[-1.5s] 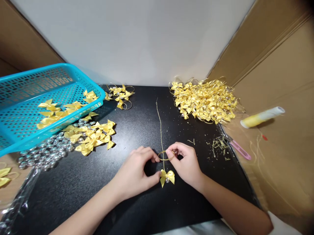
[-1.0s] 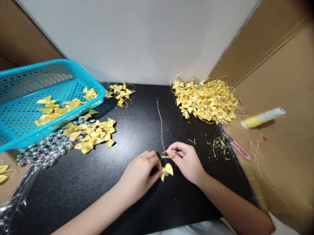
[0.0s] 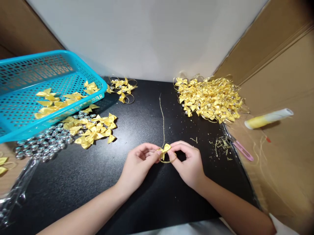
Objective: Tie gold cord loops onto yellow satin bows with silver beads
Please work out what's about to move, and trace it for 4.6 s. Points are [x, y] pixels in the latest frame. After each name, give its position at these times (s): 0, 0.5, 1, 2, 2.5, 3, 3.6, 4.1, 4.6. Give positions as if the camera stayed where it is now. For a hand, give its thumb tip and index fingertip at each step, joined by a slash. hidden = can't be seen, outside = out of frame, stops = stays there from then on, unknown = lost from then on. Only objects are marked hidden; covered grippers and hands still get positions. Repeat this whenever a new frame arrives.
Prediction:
yellow satin bow with silver bead: [165, 150] [164, 152] [165, 151] [165, 152] [165, 152] [160, 147] [163, 154] [151, 140] [152, 139]
gold cord: [164, 137] [163, 137] [164, 137] [164, 137] [163, 136] [163, 133] [163, 135] [170, 153] [170, 154]
left hand: [163, 153]/[160, 152] [166, 156]/[160, 153] [163, 152]/[160, 150] [167, 158]/[163, 157] [165, 157]/[163, 158] [160, 152]/[157, 153] [165, 157]/[162, 160] [153, 141]/[149, 144] [152, 142]/[150, 145]
right hand: [171, 151]/[169, 156] [170, 151]/[170, 157] [171, 152]/[169, 158] [170, 152]/[170, 158] [169, 153]/[169, 159] [163, 162]/[164, 163] [168, 153]/[167, 162] [186, 169]/[186, 176] [190, 179]/[189, 183]

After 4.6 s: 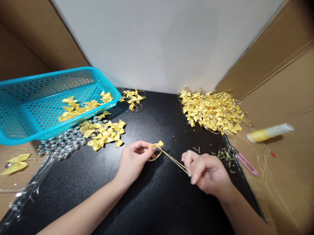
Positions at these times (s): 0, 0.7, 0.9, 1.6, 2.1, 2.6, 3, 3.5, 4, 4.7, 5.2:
yellow satin bow with silver bead: [158, 145] [158, 148] [152, 140] [145, 132] [147, 137] [144, 162] outside [160, 156] [164, 159] stops
gold cord: [174, 160] [183, 163] [180, 156] [188, 153] [195, 160] [178, 172] [176, 169] [177, 154] [172, 156] [170, 154] [169, 153]
left hand: [158, 148]/[155, 151] [156, 151]/[157, 154] [153, 141]/[150, 145] [146, 133]/[145, 135] [146, 137]/[142, 138] [138, 161]/[140, 161] outside/[155, 230] [162, 156]/[153, 161] [164, 158]/[156, 163] [165, 160]/[157, 163] [166, 160]/[159, 160]
right hand: [193, 184]/[191, 188] [235, 175]/[231, 184] [242, 177]/[239, 188] [285, 170]/[290, 182] [271, 168]/[274, 178] [191, 159]/[191, 163] [171, 124]/[174, 128] [182, 139]/[183, 146] [178, 163]/[176, 172] [178, 164]/[175, 173] [176, 162]/[172, 167]

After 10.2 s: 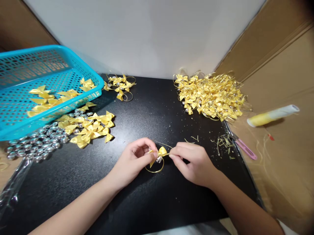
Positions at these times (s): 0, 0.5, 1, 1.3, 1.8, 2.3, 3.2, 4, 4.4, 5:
yellow satin bow with silver bead: [159, 155] [160, 156] [160, 156] [160, 157] [162, 159] [162, 163] [163, 163] [162, 161] [161, 157] [160, 158]
left hand: [159, 153]/[155, 155] [161, 154]/[156, 156] [161, 154]/[156, 156] [163, 155]/[157, 156] [164, 160]/[159, 158] [163, 164]/[160, 163] [163, 172]/[152, 176] [165, 162]/[161, 160] [164, 155]/[159, 155] [164, 156]/[157, 154]

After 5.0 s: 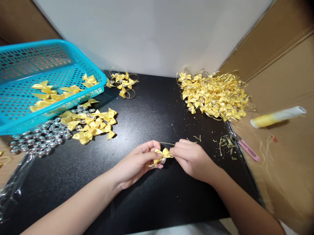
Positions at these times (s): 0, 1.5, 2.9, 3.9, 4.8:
yellow satin bow with silver bead: [162, 156] [164, 155] [165, 158] [163, 147] [159, 142]
gold cord: [167, 144] [165, 144] [164, 144] [168, 138] [180, 142]
left hand: [166, 155]/[159, 153] [166, 155]/[159, 154] [169, 156]/[159, 155] [164, 149]/[153, 147] [160, 144]/[147, 141]
right hand: [174, 152]/[173, 162] [168, 152]/[170, 159] [168, 155]/[169, 162] [167, 151]/[164, 152] [213, 141]/[213, 145]

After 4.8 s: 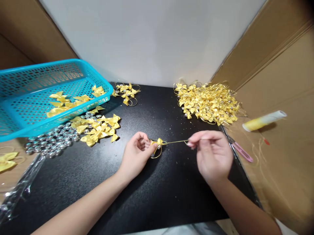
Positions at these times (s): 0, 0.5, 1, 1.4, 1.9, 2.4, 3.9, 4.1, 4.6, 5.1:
yellow satin bow with silver bead: [158, 143] [158, 142] [158, 142] [162, 145] [169, 153] [166, 151] [168, 161] [169, 160] [168, 154] [167, 155]
gold cord: [176, 142] [206, 134] [210, 133] [200, 162] [171, 163] [169, 164] [163, 177] [165, 173] [167, 164] [169, 164]
left hand: [159, 145]/[148, 142] [160, 144]/[149, 141] [160, 144]/[150, 142] [163, 146]/[154, 143] [166, 154]/[162, 150] [165, 152]/[160, 150] [164, 160]/[171, 165] [162, 160]/[173, 165] [159, 159]/[172, 161] [164, 160]/[168, 165]
right hand: [202, 138]/[202, 141] outside/[307, 125] outside [260, 133]/[261, 139] [177, 156]/[178, 149] [171, 152]/[172, 156] [174, 155]/[171, 157] [173, 153]/[170, 156] [172, 156]/[173, 158] [171, 156]/[171, 160]

